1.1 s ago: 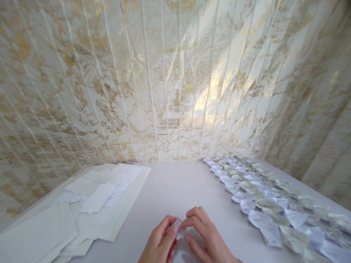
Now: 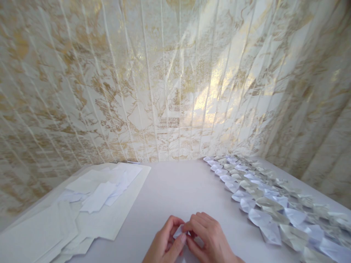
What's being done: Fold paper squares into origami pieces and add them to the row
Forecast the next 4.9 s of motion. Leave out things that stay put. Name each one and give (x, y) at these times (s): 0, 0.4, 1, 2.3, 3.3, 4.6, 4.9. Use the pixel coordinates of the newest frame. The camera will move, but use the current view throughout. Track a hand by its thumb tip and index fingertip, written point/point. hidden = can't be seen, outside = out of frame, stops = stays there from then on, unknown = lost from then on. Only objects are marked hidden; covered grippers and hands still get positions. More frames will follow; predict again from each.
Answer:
left hand: (187, 231)/(187, 232) (189, 235)/(187, 232) (186, 230)/(188, 232) (184, 245)/(188, 228) (175, 231)/(179, 236) (176, 238)/(181, 240) (176, 237)/(179, 241)
right hand: (187, 232)/(185, 237) (190, 235)/(185, 240) (189, 236)/(185, 241) (196, 237)/(189, 231) (193, 229)/(187, 228) (194, 241)/(183, 222) (192, 229)/(183, 221)

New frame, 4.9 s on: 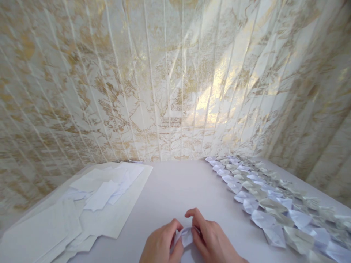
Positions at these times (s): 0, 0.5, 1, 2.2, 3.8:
left hand: (178, 237)/(181, 241) (177, 229)/(179, 239) (176, 234)/(180, 239) (172, 244)/(183, 230) (173, 226)/(179, 229)
right hand: (194, 229)/(185, 221) (192, 217)/(186, 219) (191, 220)/(186, 223) (197, 245)/(181, 226) (193, 238)/(182, 231)

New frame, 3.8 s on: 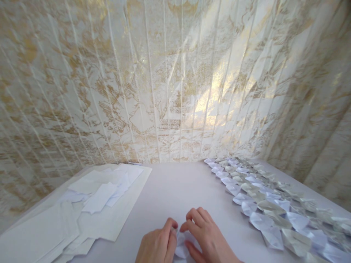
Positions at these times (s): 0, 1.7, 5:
white origami piece: (183, 244) (298, 260) (272, 237)
right hand: (192, 241)/(181, 233) (288, 250)/(282, 243) outside/(164, 259)

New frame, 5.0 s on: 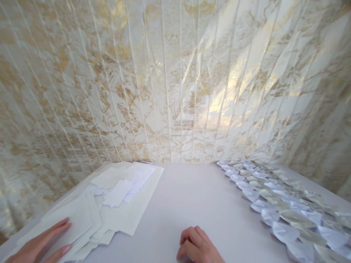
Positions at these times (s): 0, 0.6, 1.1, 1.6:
bunch of small white paper squares: (117, 193) (117, 193) (150, 177) (150, 176)

